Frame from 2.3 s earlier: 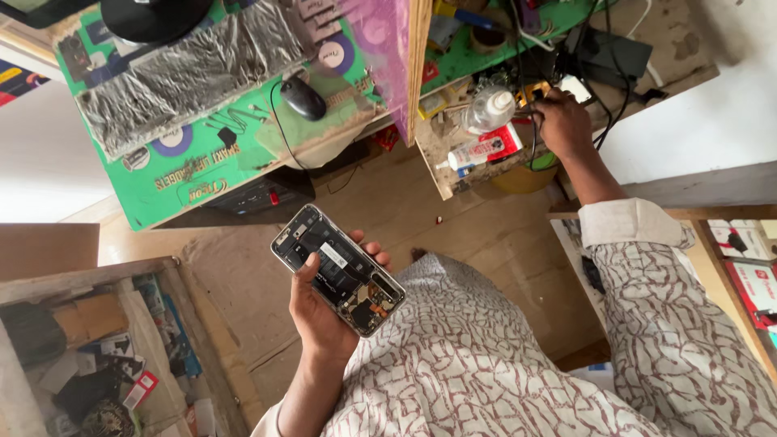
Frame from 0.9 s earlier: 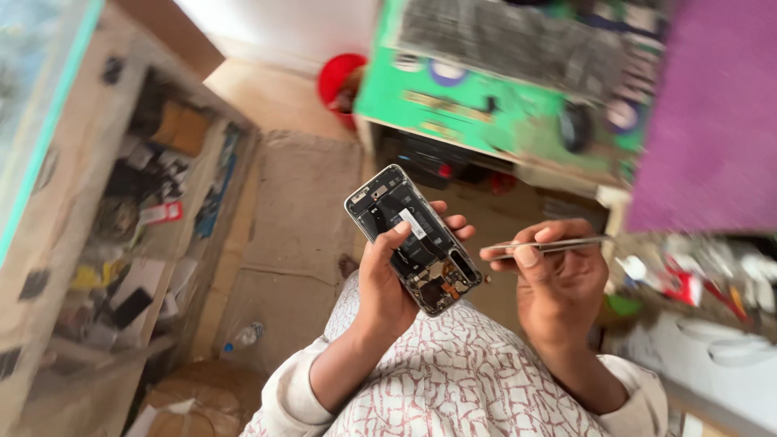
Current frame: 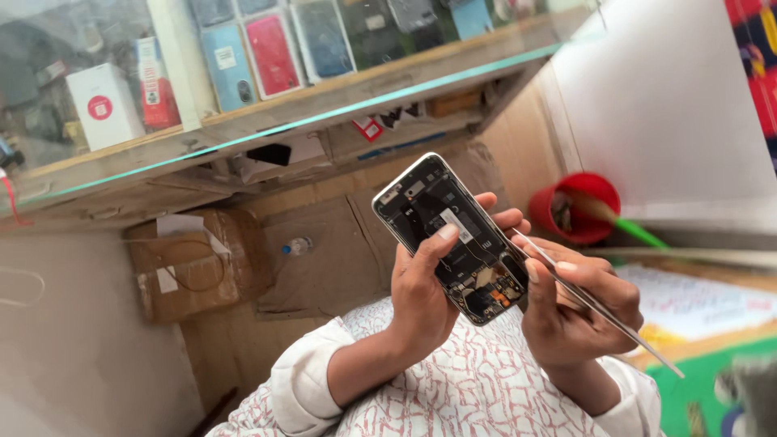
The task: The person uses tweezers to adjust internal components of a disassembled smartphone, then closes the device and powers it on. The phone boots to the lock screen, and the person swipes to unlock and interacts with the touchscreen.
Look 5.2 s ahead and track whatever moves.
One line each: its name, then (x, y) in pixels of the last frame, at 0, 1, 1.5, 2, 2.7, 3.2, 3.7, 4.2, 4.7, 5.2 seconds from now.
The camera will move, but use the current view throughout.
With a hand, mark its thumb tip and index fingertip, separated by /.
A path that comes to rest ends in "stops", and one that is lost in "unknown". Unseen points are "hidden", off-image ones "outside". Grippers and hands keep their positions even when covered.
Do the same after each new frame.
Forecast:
smartphone with back cover removed: (453, 239) (406, 58) (401, 65) (404, 82) (404, 84) (404, 90) (412, 87) (408, 93) (400, 106) (401, 96)
metal tweezers: (592, 302) (533, 46) (502, 47) (492, 62) (501, 50) (507, 59) (507, 55) (468, 87) (483, 71) (499, 43)
left hand: (449, 230)/(484, 198) (394, 41)/(428, 19) (393, 47)/(426, 41) (396, 65)/(427, 65) (398, 69)/(424, 68) (396, 74)/(426, 74) (402, 73)/(436, 71) (403, 83)/(426, 76) (390, 90)/(416, 91) (403, 78)/(418, 83)
right hand: (537, 260)/(573, 260) (474, 40)/(498, 17) (458, 51)/(473, 31) (455, 68)/(462, 49) (458, 63)/(469, 47) (463, 71)/(477, 57) (481, 63)/(476, 57) (458, 93)/(450, 77) (462, 88)/(467, 84) (483, 52)/(482, 72)

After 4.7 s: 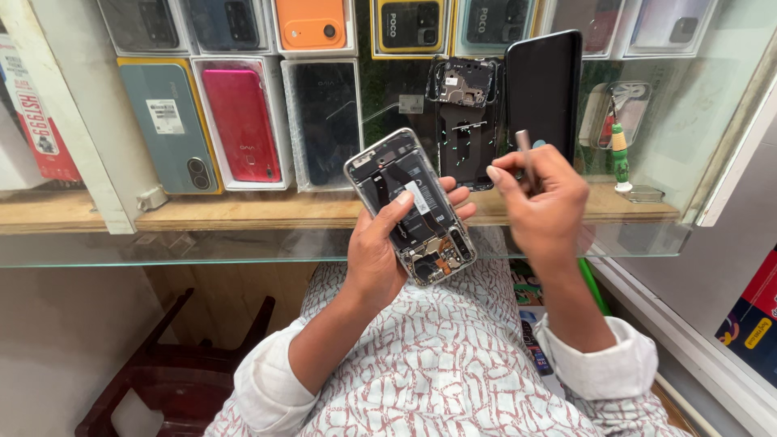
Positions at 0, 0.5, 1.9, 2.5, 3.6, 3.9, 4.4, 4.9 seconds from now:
smartphone with back cover removed: (410, 208) (415, 215) (418, 219) (415, 219) (414, 220) (415, 220) (412, 219) (417, 227)
metal tweezers: (527, 161) (561, 160) (525, 291) (529, 286) (515, 288) (523, 283) (512, 285) (551, 302)
left hand: (404, 193)/(437, 177) (423, 211)/(441, 182) (434, 219)/(455, 185) (438, 223)/(455, 184) (428, 221)/(449, 184) (428, 216)/(447, 183) (431, 219)/(445, 182) (434, 226)/(449, 189)
right hand: (493, 169)/(501, 166) (536, 164)/(524, 178) (498, 266)/(521, 256) (502, 258)/(522, 249) (491, 263)/(512, 252) (495, 259)/(514, 249) (486, 257)/(507, 247) (534, 277)/(553, 267)

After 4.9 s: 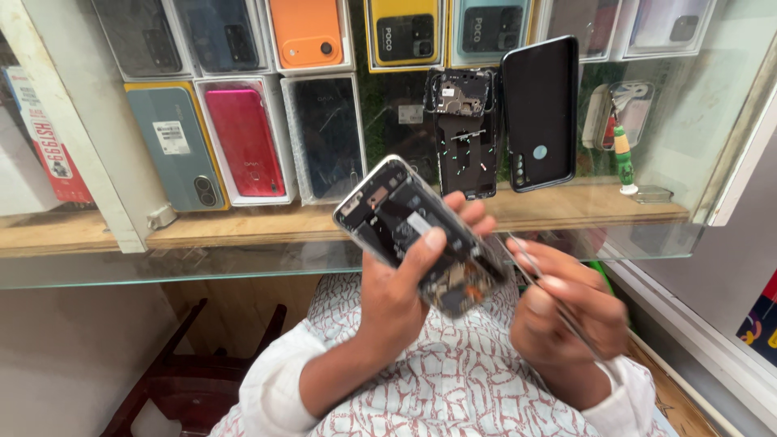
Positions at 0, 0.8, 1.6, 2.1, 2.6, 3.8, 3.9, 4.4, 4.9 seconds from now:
smartphone with back cover removed: (421, 235) (430, 300) (440, 289) (437, 294) (435, 289) (411, 283) (411, 279) (419, 253) (422, 249)
metal tweezers: (560, 307) (592, 368) (633, 370) (608, 365) (571, 372) (522, 391) (527, 376) (570, 295) (570, 273)
left hand: (438, 235)/(452, 196) (445, 294)/(468, 256) (432, 270)/(464, 295) (426, 276)/(453, 306) (425, 271)/(454, 295) (400, 291)/(440, 291) (408, 284)/(446, 286) (431, 258)/(444, 235) (436, 251)/(452, 232)
right hand: (541, 283)/(560, 272) (572, 344)/(588, 334) (606, 373)/(613, 340) (570, 356)/(570, 335) (524, 344)/(536, 332) (481, 348)/(500, 339) (490, 346)/(510, 332) (525, 278)/(530, 268) (532, 262)/(535, 258)

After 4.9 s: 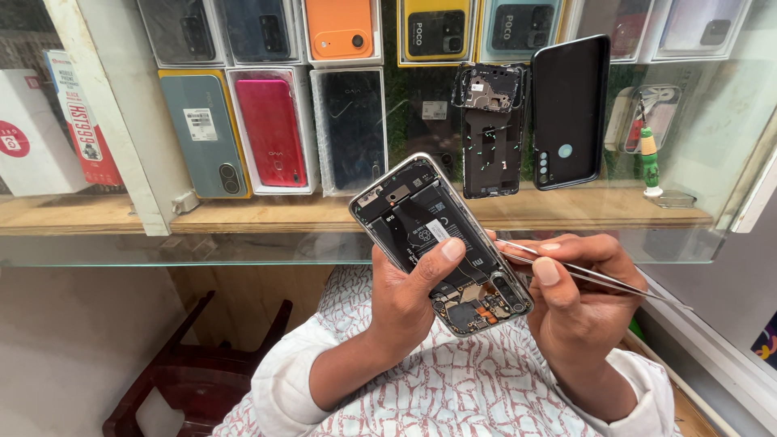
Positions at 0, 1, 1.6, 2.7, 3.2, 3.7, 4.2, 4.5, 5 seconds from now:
smartphone with back cover removed: (441, 244) (449, 243) (448, 244) (452, 242) (453, 233) (494, 286) (517, 234) (498, 219) (491, 235)
metal tweezers: (589, 274) (596, 262) (595, 264) (599, 266) (667, 240) (593, 241) (607, 249) (546, 242) (691, 269)
left hand: (456, 247)/(471, 229) (463, 244)/(479, 227) (464, 244)/(479, 227) (466, 243)/(483, 227) (474, 248)/(481, 222) (514, 295)/(547, 288) (480, 203)/(469, 135) (507, 245)/(498, 172) (505, 270)/(501, 195)
right hand: (550, 262)/(552, 259) (558, 255)/(562, 248) (558, 255)/(561, 253) (559, 255)/(566, 253) (653, 228)/(610, 247) (597, 254)/(535, 254) (536, 258)/(534, 255) (505, 250)/(538, 263) (679, 245)/(629, 246)

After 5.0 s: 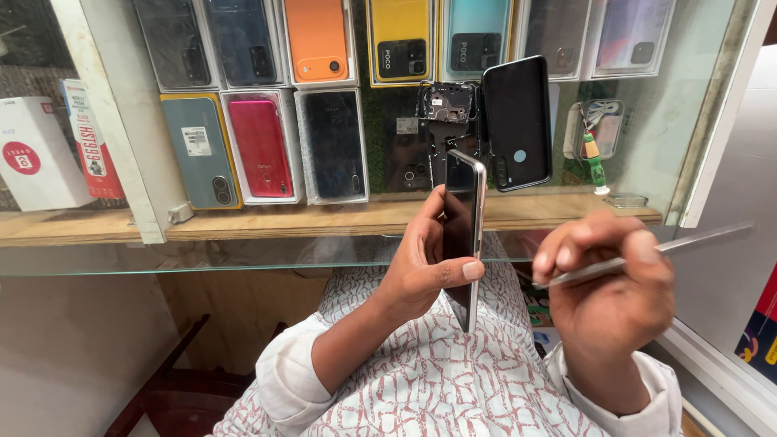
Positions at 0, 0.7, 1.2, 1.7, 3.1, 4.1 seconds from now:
metal tweezers: (637, 257) (532, 216) (585, 221) (588, 279) (564, 326) hidden
left hand: (476, 268)/(473, 202) (484, 280)/(475, 200) (479, 273)/(472, 206) (470, 272)/(464, 217) (475, 274)/(462, 208) (477, 269)/(461, 196)
right hand: (626, 238)/(583, 240) (501, 236)/(503, 224) (557, 211)/(538, 226) (544, 270)/(553, 258) (498, 279)/(508, 268) unknown

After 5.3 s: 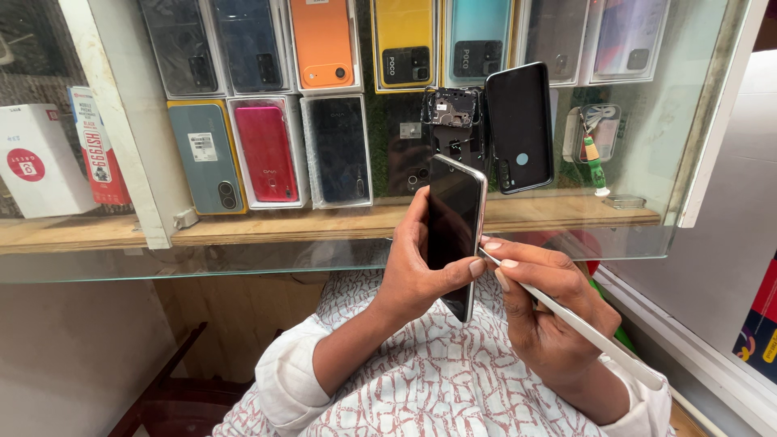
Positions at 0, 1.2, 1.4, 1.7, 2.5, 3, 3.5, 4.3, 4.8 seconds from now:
smartphone with back cover removed: (456, 235) (456, 238) (457, 238) (456, 238) (458, 236) (458, 234) (459, 232) (459, 231) (457, 218)
metal tweezers: (569, 317) (566, 318) (567, 318) (566, 318) (568, 313) (569, 311) (570, 309) (569, 299) (596, 271)
left hand: (483, 266)/(463, 193) (482, 267)/(463, 196) (482, 265)/(464, 196) (483, 267)/(464, 196) (485, 262)/(466, 193) (486, 261)/(465, 193) (486, 259)/(465, 189) (487, 256)/(464, 189) (486, 240)/(458, 179)
right hand: (501, 272)/(510, 263) (498, 272)/(508, 264) (498, 272)/(509, 265) (499, 271)/(509, 263) (500, 267)/(510, 259) (498, 265)/(511, 257) (499, 263)/(512, 255) (504, 260)/(515, 253) (536, 248)/(533, 241)

